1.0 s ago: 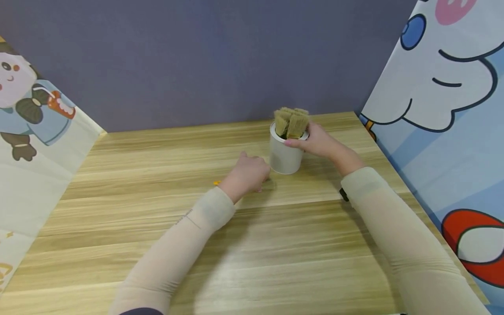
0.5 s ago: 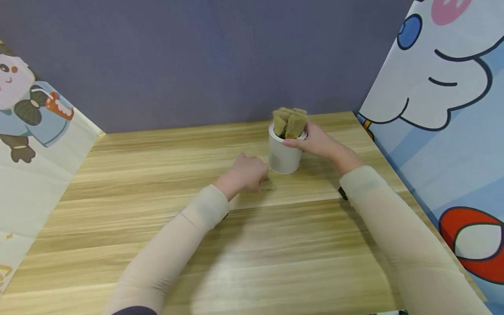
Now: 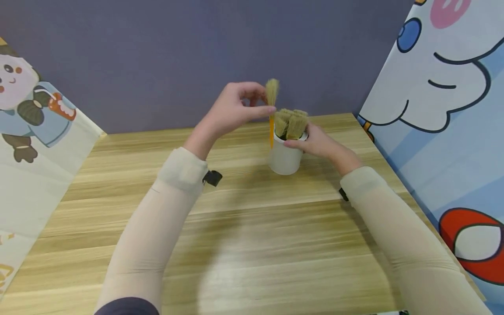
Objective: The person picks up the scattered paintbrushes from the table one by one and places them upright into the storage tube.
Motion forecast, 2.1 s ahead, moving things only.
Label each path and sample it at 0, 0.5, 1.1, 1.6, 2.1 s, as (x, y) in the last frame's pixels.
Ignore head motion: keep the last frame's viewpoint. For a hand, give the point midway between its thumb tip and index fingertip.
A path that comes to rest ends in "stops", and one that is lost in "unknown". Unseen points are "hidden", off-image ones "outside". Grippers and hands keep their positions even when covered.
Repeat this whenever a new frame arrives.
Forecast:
paintbrush with orange handle: (272, 114) (284, 105) (284, 119) (287, 127) (287, 129)
left hand: (276, 107) (290, 93) (289, 104) (295, 109) (295, 113)

